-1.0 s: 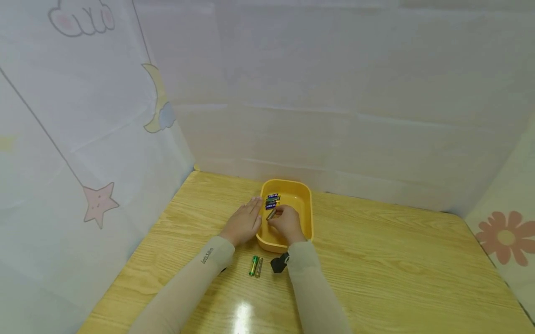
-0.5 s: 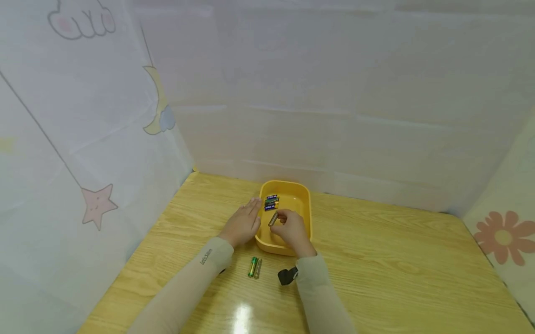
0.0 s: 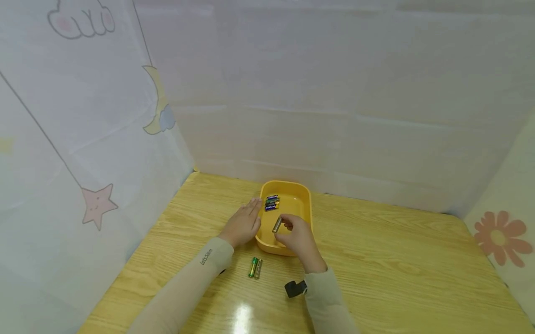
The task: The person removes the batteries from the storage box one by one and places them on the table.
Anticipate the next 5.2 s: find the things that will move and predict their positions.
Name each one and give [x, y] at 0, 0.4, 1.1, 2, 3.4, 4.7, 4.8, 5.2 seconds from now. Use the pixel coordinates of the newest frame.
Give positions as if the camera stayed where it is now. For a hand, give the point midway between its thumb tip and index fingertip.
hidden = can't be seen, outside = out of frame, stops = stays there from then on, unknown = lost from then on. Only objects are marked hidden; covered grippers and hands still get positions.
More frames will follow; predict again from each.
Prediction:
silver and gold battery: [277, 225] [278, 229] [275, 250] [268, 265] [263, 271] stops
right hand: [282, 227] [284, 232] [280, 253] [273, 270] [270, 275] [269, 274] stops

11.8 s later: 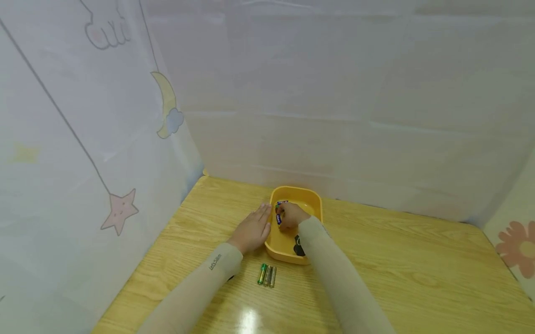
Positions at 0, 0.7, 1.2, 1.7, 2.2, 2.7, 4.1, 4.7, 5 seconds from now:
blue and yellow battery: [278, 219] [281, 218] [282, 216] [284, 215] [287, 222] [287, 232] [281, 268] [278, 275] [277, 276]
right hand: [285, 223] [286, 223] [287, 223] [289, 218] [291, 225] [292, 234] [286, 272] [284, 282] [283, 284]

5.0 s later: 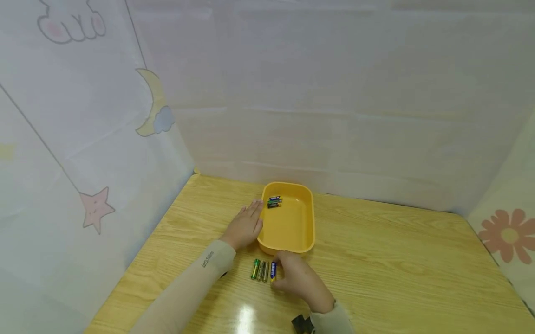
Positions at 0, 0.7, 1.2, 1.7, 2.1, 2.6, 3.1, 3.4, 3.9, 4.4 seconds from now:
right hand: [279, 279] [278, 277] [277, 276] [276, 276] [276, 276] [276, 276] [281, 277] [282, 268] [288, 247] [292, 222]

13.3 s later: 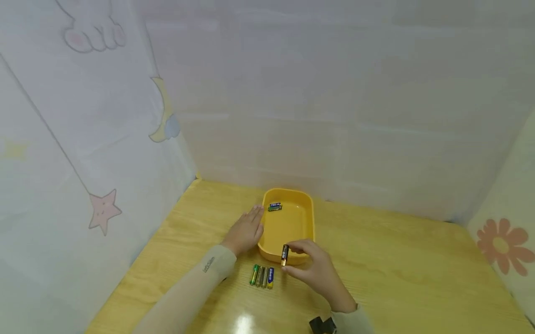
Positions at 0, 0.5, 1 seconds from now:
black and gold battery: [284, 255] [282, 265] [278, 273]
right hand: [289, 258] [287, 268] [282, 276]

